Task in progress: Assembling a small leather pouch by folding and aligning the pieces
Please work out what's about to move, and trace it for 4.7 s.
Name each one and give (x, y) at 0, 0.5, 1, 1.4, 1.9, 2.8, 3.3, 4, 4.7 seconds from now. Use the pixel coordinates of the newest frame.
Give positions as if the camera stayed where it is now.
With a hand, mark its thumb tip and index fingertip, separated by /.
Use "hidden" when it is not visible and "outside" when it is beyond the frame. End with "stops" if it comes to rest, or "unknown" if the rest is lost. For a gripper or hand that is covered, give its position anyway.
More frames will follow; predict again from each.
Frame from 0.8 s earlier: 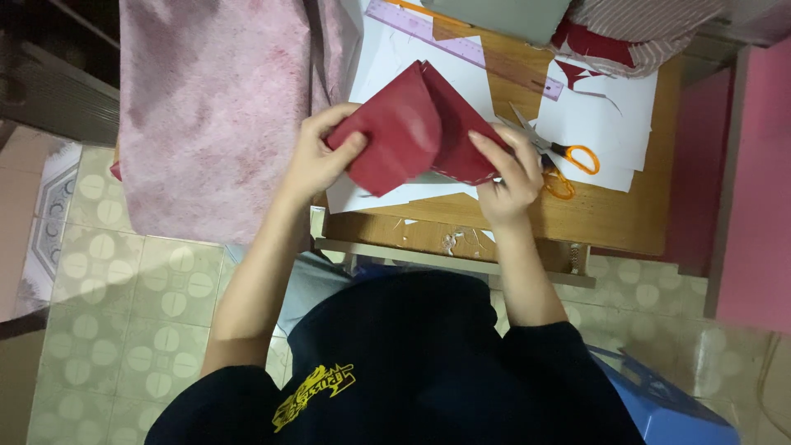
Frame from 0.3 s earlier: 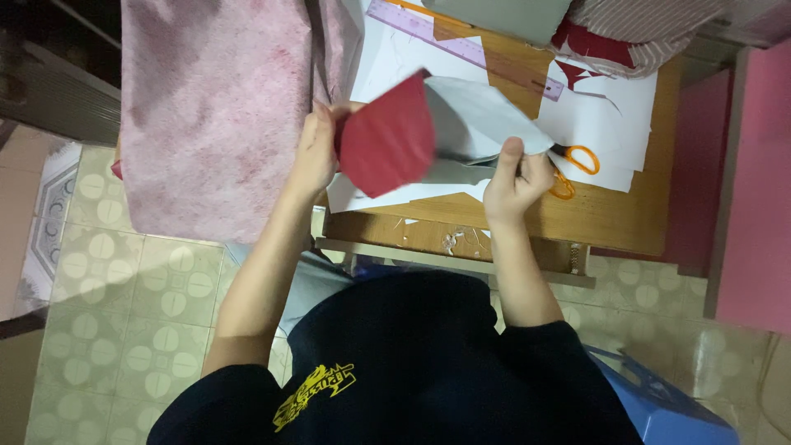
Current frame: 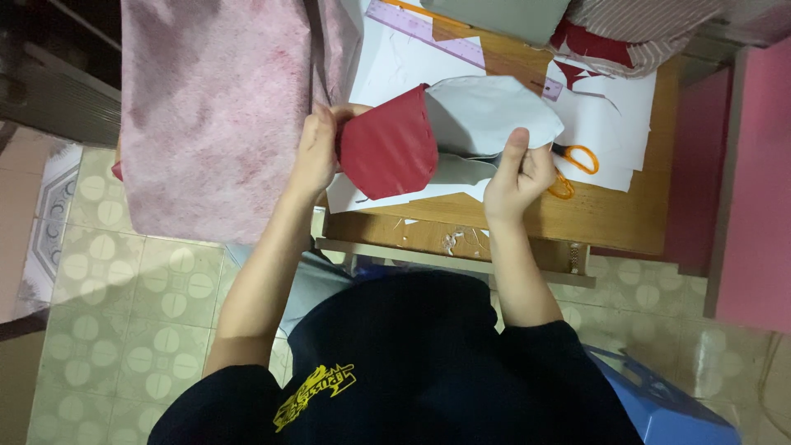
red leather piece with grey dashes on its white back: (388, 143) (397, 123) (414, 178) (334, 74) (322, 60) (422, 193) (441, 153) (361, 142) (368, 153)
red leather piece with white stitching and plain white back: (489, 116) (508, 78) (526, 93) (505, 71) (512, 67) (514, 63) (498, 67) (429, 157) (415, 162)
grey leather pouch body: (457, 169) (457, 169) (457, 169) (457, 169) (457, 169) (457, 169) (457, 169) (349, 154) (325, 150)
left hand: (324, 105)/(378, 117) (345, 121)/(354, 92) (351, 196)/(402, 152) (289, 101)/(307, 101) (307, 92)/(303, 78) (393, 277)/(426, 171) (393, 168)/(432, 148) (381, 149)/(323, 100) (380, 155)/(371, 139)
right hand: (522, 135)/(515, 122) (537, 118)/(545, 95) (541, 110)/(549, 90) (538, 106)/(554, 83) (542, 109)/(567, 86) (542, 108)/(569, 88) (531, 109)/(556, 82) (459, 178)/(458, 166) (426, 167)/(426, 144)

